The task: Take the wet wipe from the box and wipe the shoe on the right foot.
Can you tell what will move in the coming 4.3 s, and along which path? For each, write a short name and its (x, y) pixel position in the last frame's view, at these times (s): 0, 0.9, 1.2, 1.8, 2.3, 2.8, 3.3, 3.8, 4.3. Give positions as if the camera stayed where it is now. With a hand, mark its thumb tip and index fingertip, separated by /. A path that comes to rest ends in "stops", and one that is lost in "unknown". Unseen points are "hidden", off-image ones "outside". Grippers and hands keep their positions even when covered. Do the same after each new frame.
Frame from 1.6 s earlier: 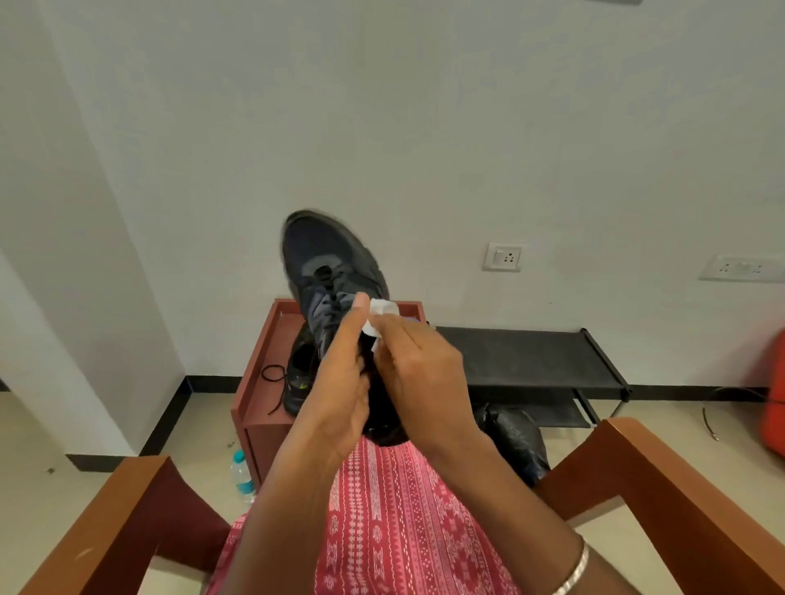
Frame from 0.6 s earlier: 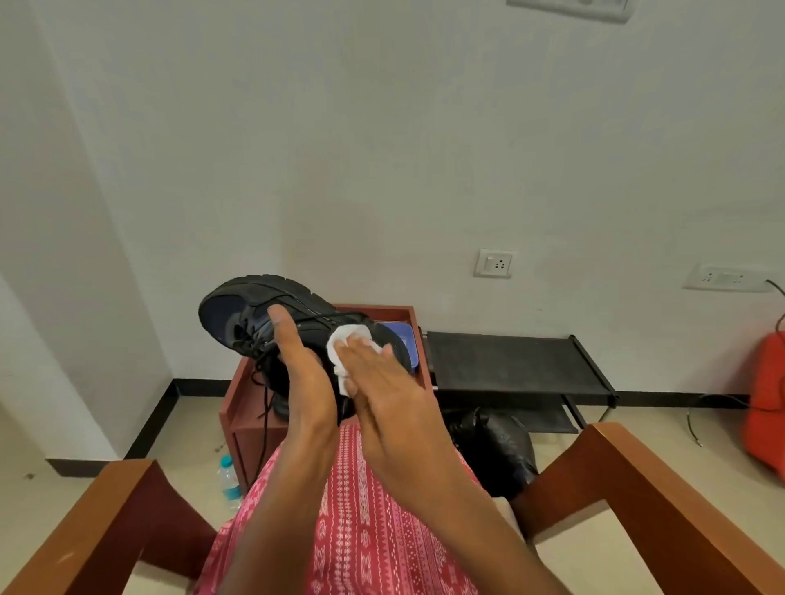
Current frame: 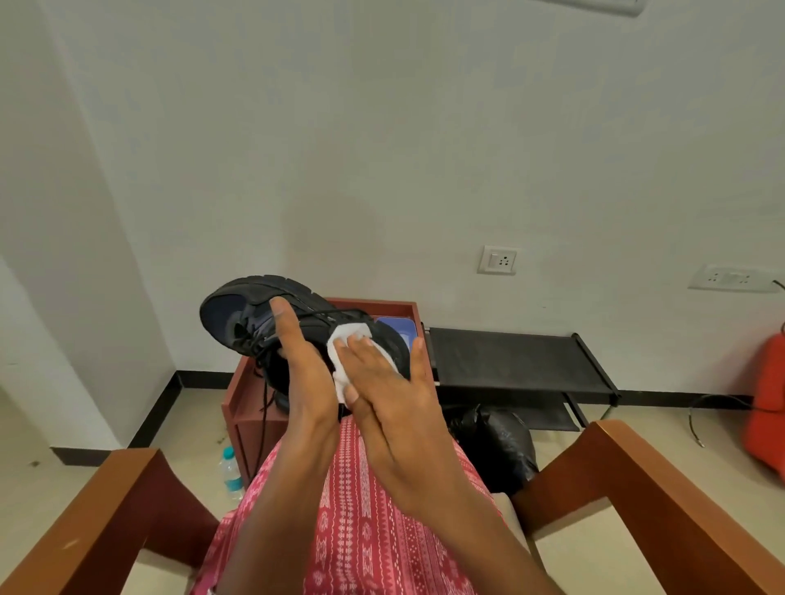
black sneaker: (303, 329) (301, 334) (326, 335) (313, 335) (317, 334) (319, 334) (329, 336) (327, 337) (340, 359)
white wet wipe: (351, 350) (359, 357) (398, 353) (376, 350) (361, 327) (370, 338) (394, 345) (397, 348) (414, 352)
left hand: (281, 299)/(340, 306) (313, 296)/(324, 311) (351, 313)/(350, 328) (335, 304)/(340, 332) (343, 308)/(345, 322) (339, 313)/(351, 326) (344, 313)/(355, 328) (347, 316)/(359, 327) (340, 318)/(363, 330)
right hand: (352, 382)/(340, 334) (367, 383)/(360, 337) (417, 352)/(413, 327) (404, 404)/(382, 351) (395, 361)/(365, 324) (390, 364)/(381, 326) (397, 360)/(398, 354) (402, 341)/(391, 318) (434, 359)/(418, 332)

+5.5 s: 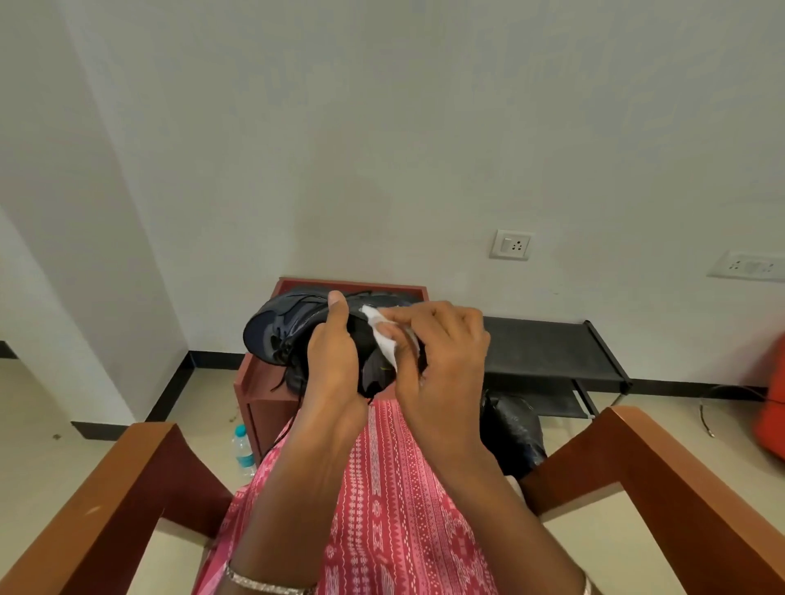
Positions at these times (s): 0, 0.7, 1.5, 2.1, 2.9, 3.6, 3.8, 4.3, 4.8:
black sneaker: (343, 334) (386, 325) (376, 336) (358, 341) (354, 343) (359, 343) (360, 342) (374, 336) (375, 311)
white wet wipe: (384, 334) (357, 367) (395, 345) (393, 333) (398, 329) (415, 347) (421, 350) (422, 345) (381, 313)
left hand: (342, 291)/(376, 314) (339, 298)/(394, 327) (353, 301)/(388, 315) (358, 301)/(383, 314) (348, 302)/(375, 316) (336, 301)/(360, 311) (342, 301)/(366, 311) (346, 297)/(371, 309) (328, 265)/(395, 291)
right hand: (395, 322)/(386, 313) (369, 370)/(366, 354) (409, 336)/(402, 322) (409, 330)/(401, 319) (427, 324)/(405, 311) (438, 368)/(423, 343) (440, 356)/(426, 338) (441, 370)/(435, 344) (395, 338)/(385, 308)

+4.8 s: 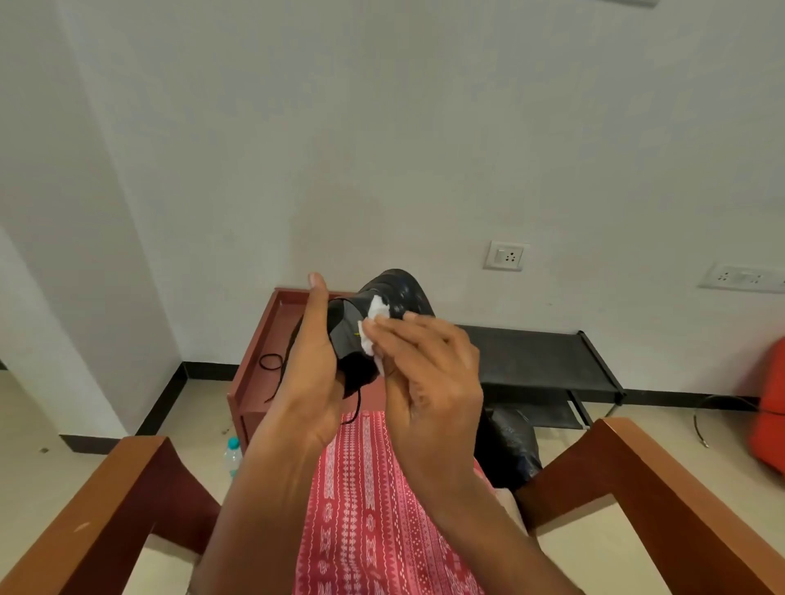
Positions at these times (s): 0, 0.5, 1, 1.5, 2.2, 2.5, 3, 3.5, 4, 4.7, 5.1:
black sneaker: (368, 321) (366, 326) (371, 321) (369, 315) (361, 319) (358, 325) (358, 323) (354, 334) (340, 342) (349, 345) (353, 341)
white wet wipe: (373, 324) (378, 339) (339, 347) (337, 339) (355, 348) (386, 348) (374, 337) (376, 303) (374, 295) (399, 303) (412, 306)
left hand: (321, 276)/(388, 302) (309, 282)/(381, 300) (297, 265)/(372, 296) (290, 272)/(355, 315) (281, 268)/(377, 291) (275, 266)/(379, 291) (291, 269)/(371, 282) (339, 283)/(398, 294) (341, 282)/(385, 288) (346, 276)/(394, 293) (353, 265)/(386, 281)
right hand: (387, 349)/(378, 319) (391, 357)/(381, 329) (365, 360)/(350, 350) (351, 349)/(348, 327) (391, 354)/(369, 341) (408, 362)/(394, 349) (393, 358)/(382, 338) (403, 313)/(384, 297) (398, 307)/(384, 283) (424, 321)/(414, 297) (431, 308)/(425, 284)

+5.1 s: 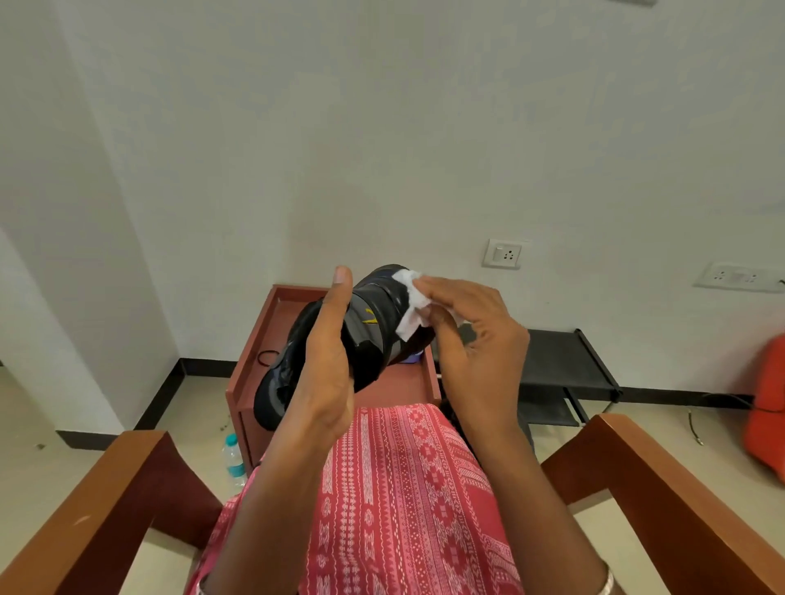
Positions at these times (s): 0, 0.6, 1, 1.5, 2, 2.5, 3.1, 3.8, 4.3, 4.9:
black sneaker: (353, 337) (361, 331) (363, 336) (362, 333) (361, 331) (388, 334) (385, 356) (398, 355) (396, 359) (397, 375)
white wet wipe: (412, 303) (416, 305) (420, 333) (408, 336) (401, 338) (441, 291) (437, 285) (433, 285) (430, 309) (414, 302)
left hand: (354, 262)/(386, 278) (345, 273)/(386, 281) (358, 278)/(396, 293) (363, 257)/(385, 282) (335, 272)/(382, 287) (414, 341)/(423, 306) (383, 305)/(401, 289) (372, 285)/(397, 278) (368, 287)/(397, 275) (350, 274)/(401, 277)
right hand: (431, 305)/(425, 280) (432, 312)/(427, 293) (431, 344)/(426, 323) (433, 350)/(419, 325) (430, 345)/(411, 325) (458, 298)/(449, 272) (451, 289)/(453, 266) (438, 283)/(440, 264) (437, 316)/(435, 300) (421, 316)/(411, 296)

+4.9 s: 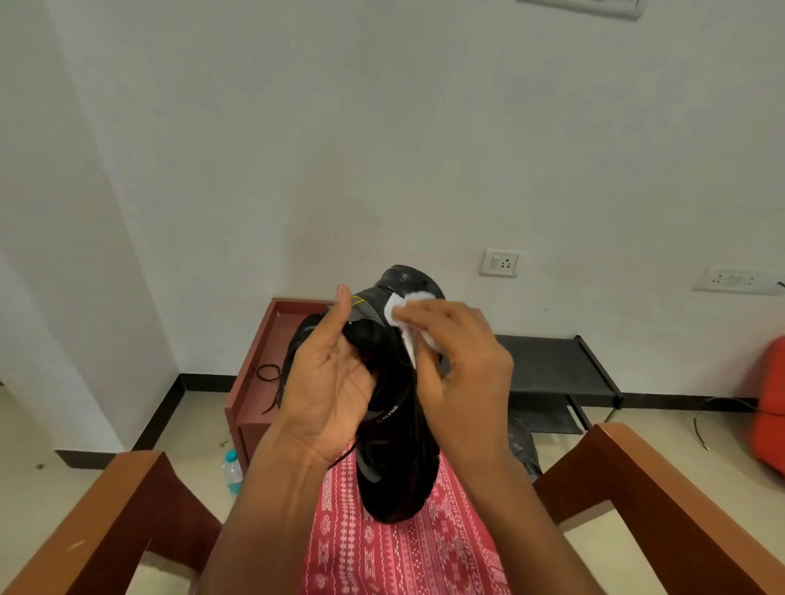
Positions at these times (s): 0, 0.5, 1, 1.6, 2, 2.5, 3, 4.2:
black sneaker: (392, 390) (378, 389) (377, 385) (370, 359) (373, 361) (371, 371) (380, 370) (391, 376)
white wet wipe: (407, 317) (402, 356) (391, 377) (380, 393) (379, 404) (403, 396) (408, 361) (411, 305)
left hand: (343, 291)/(395, 291) (311, 284)/(394, 293) (292, 282)/(386, 292) (272, 276)/(361, 280) (257, 281)/(348, 276) (237, 280)/(342, 274) (251, 280)/(349, 269) (271, 289)/(360, 274)
right hand: (415, 330)/(404, 311) (406, 367)/(403, 340) (398, 390)/(392, 365) (382, 389)/(373, 372) (380, 410)/(373, 386) (406, 402)/(403, 372) (409, 362)/(405, 342) (432, 328)/(418, 304)

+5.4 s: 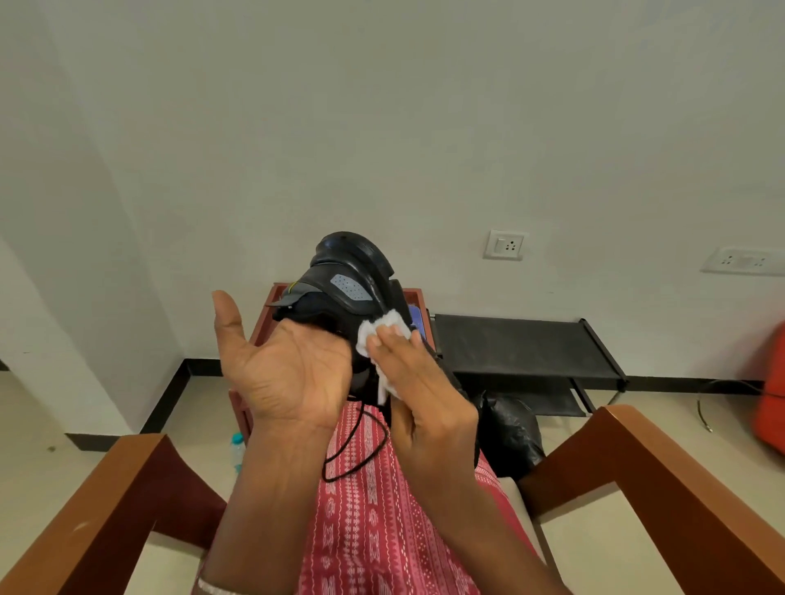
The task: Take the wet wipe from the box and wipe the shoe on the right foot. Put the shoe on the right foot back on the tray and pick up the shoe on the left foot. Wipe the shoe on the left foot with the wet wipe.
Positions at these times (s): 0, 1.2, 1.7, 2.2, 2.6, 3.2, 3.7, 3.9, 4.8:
black sneaker: (362, 331) (369, 274) (364, 319) (356, 320) (354, 321) (356, 335) stops
white wet wipe: (381, 341) (469, 324) (420, 316) (400, 325) (388, 320) (383, 319) (379, 322) (385, 322) (368, 298)
black sneaker: hidden hidden (310, 331) (310, 331) (310, 331) (310, 331) (310, 331) (310, 334) (300, 292)
left hand: (242, 287)/(324, 272) (357, 221)/(369, 235) (374, 326)/(366, 317) (359, 350)/(351, 339) (362, 346)/(355, 340) (352, 331)/(348, 329) (308, 316)/(313, 329) (308, 312)/(310, 336) (303, 309)/(310, 300)
right hand: (403, 371)/(386, 337) (469, 334)/(468, 312) (419, 325)/(414, 305) (404, 337)/(394, 314) (392, 329)/(383, 310) (386, 329)/(376, 308) (382, 332)/(374, 312) (386, 333)/(379, 313) (372, 317)/(366, 289)

